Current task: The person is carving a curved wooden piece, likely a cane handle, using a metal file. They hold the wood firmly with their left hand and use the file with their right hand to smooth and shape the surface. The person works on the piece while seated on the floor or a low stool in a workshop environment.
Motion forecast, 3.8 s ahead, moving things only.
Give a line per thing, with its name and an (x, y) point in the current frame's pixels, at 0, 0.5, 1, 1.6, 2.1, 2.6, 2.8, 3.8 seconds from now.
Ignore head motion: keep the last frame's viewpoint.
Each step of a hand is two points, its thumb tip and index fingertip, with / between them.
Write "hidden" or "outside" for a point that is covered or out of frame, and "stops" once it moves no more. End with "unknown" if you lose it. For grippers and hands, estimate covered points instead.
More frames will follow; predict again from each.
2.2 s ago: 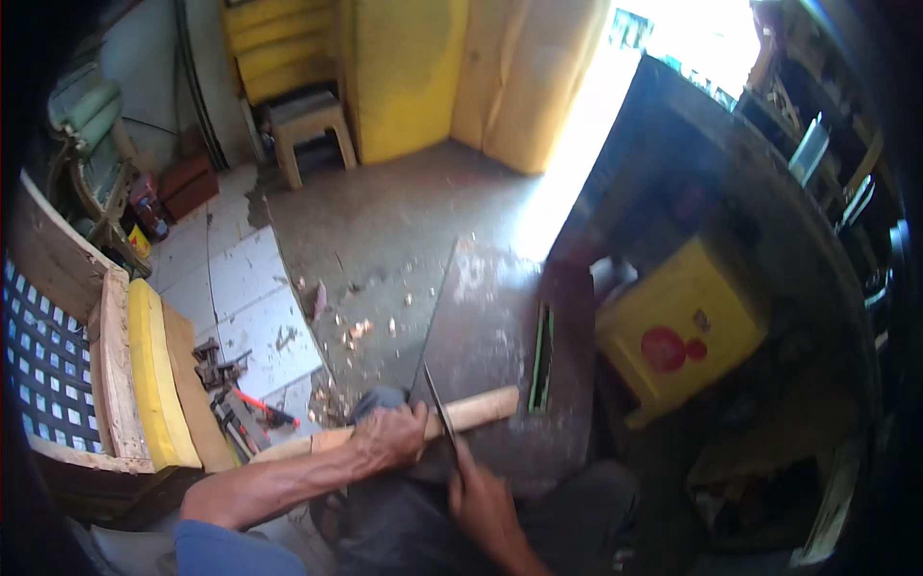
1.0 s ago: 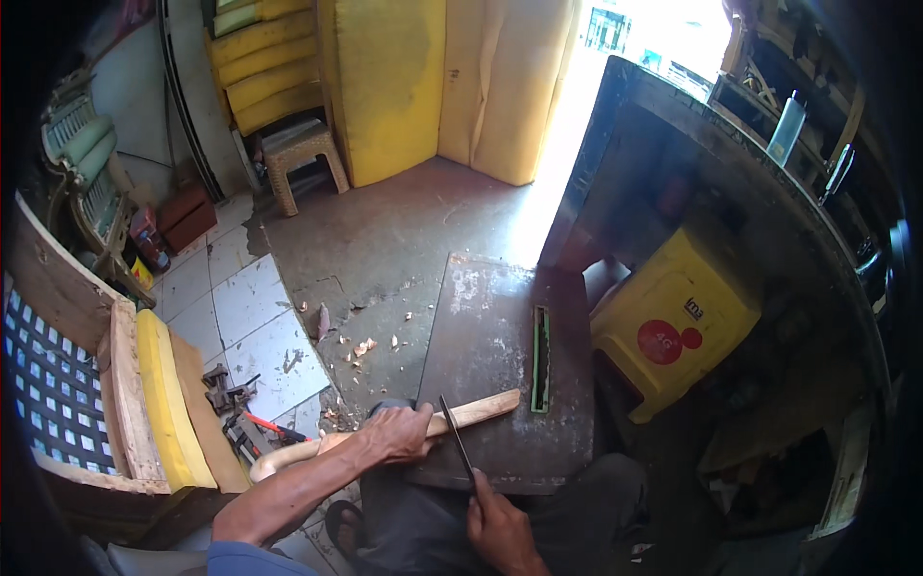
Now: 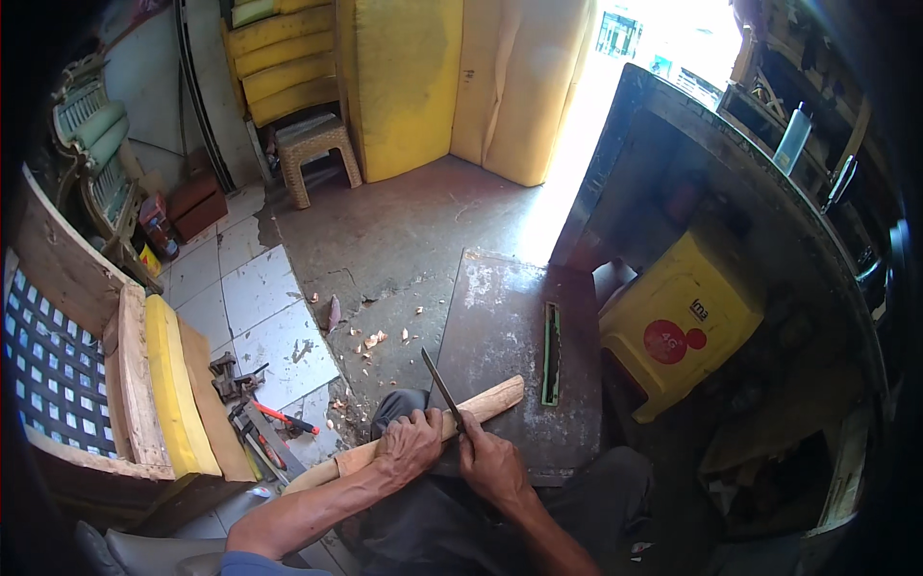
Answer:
carved wooden piece with curved handle: (407, 439) (401, 441) (401, 425) (398, 430) (397, 420) (402, 431) (403, 427) (409, 444)
flat metal file: (448, 400) (463, 435) (476, 424) (446, 403) (490, 429) (483, 440) (482, 435) (470, 452)
right hand: (463, 439)/(464, 413) (481, 490)/(484, 458) (488, 482)/(497, 450) (461, 461)/(465, 430) (496, 500)/(509, 469) (493, 491)/(501, 462) (493, 486)/(501, 457) (474, 501)/(481, 468)

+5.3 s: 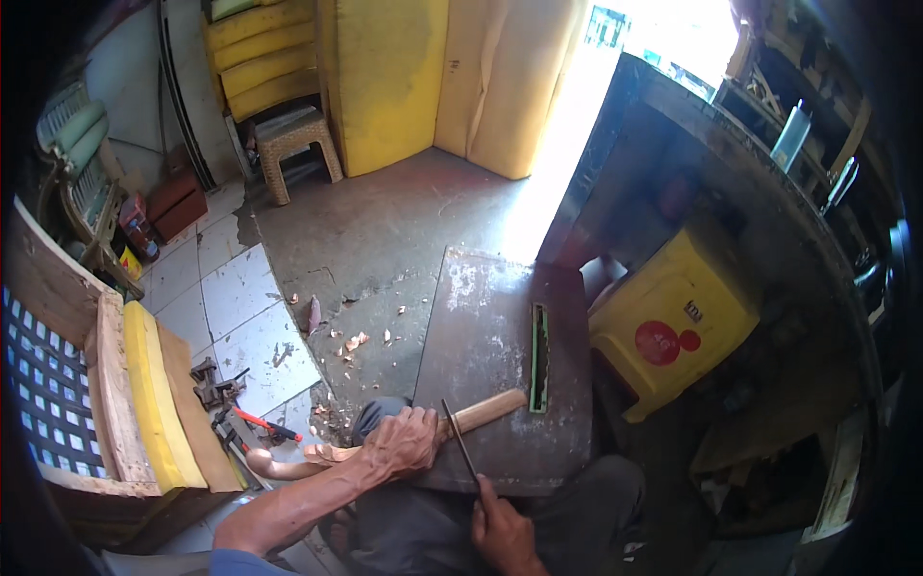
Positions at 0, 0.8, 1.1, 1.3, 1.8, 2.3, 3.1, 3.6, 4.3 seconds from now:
carved wooden piece with curved handle: (404, 441) (405, 424) (406, 424) (408, 436) (410, 430) (406, 431) (406, 425) (403, 425) (400, 419)
flat metal file: (463, 451) (450, 405) (449, 401) (451, 413) (477, 457) (450, 406) (474, 453) (452, 405) (460, 437)
left hand: (438, 429)/(424, 420) (440, 429)/(429, 420) (444, 425)/(426, 416) (444, 432)/(428, 420) (448, 423)/(433, 415) (445, 428)/(431, 415) (445, 421)/(435, 389) stops
right hand: (473, 495)/(479, 459) (465, 474)/(469, 438) (465, 473)/(470, 435) (466, 481)/(473, 442) (479, 505)/(486, 470) (466, 473)/(472, 440) (486, 511)/(491, 481) (460, 467)/(468, 431) (467, 477)/(477, 444)

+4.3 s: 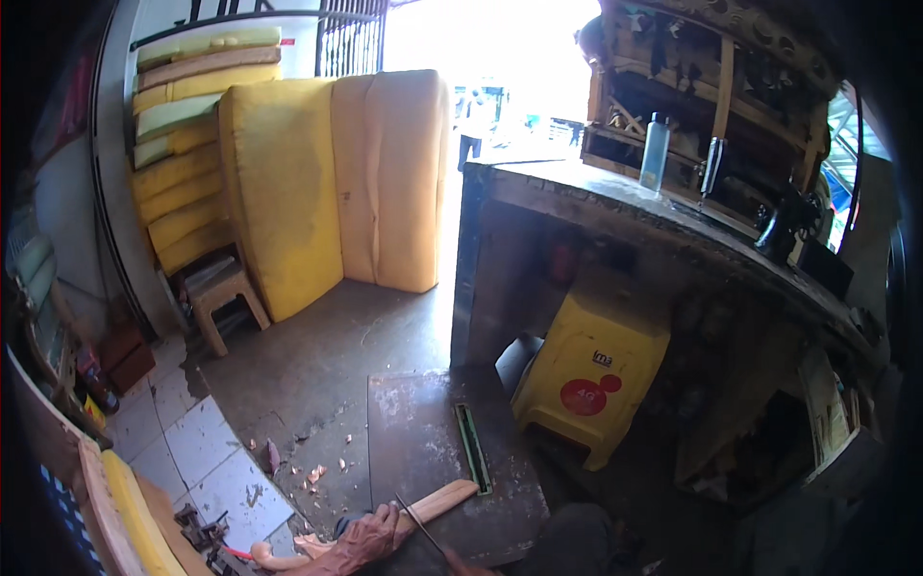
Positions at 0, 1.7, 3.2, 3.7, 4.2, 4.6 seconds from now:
flat metal file: (430, 537) (426, 522) (418, 521) stops
left hand: (408, 534)/(395, 506) (416, 536)/(401, 511) (287, 534)/(235, 462) unknown

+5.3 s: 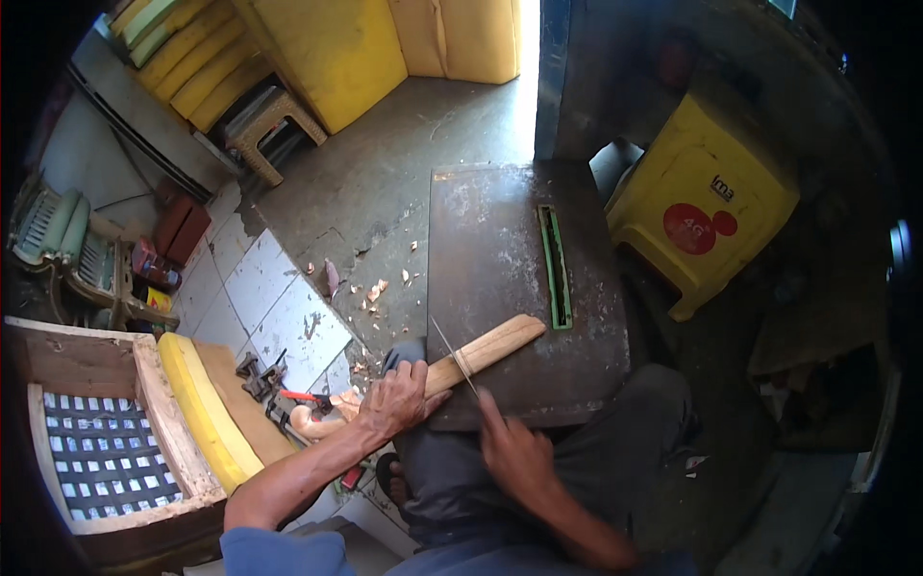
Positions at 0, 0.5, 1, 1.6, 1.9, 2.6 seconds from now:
carved wooden piece with curved handle: (425, 380) (425, 373) (426, 369) (423, 364) (422, 359) (421, 351)
flat metal file: (461, 367) (473, 378) (467, 365) (459, 338) (457, 329) (467, 346)
left hand: (448, 395)/(415, 377) (447, 387)/(418, 369) (447, 379)/(417, 366) (450, 365)/(430, 369) (448, 358)/(435, 364) (438, 334)/(417, 375)
right hand: (488, 438)/(489, 399) (488, 441)/(490, 401) (493, 434)/(492, 396) (482, 409)/(484, 371) (481, 402)/(484, 362) (489, 409)/(491, 369)

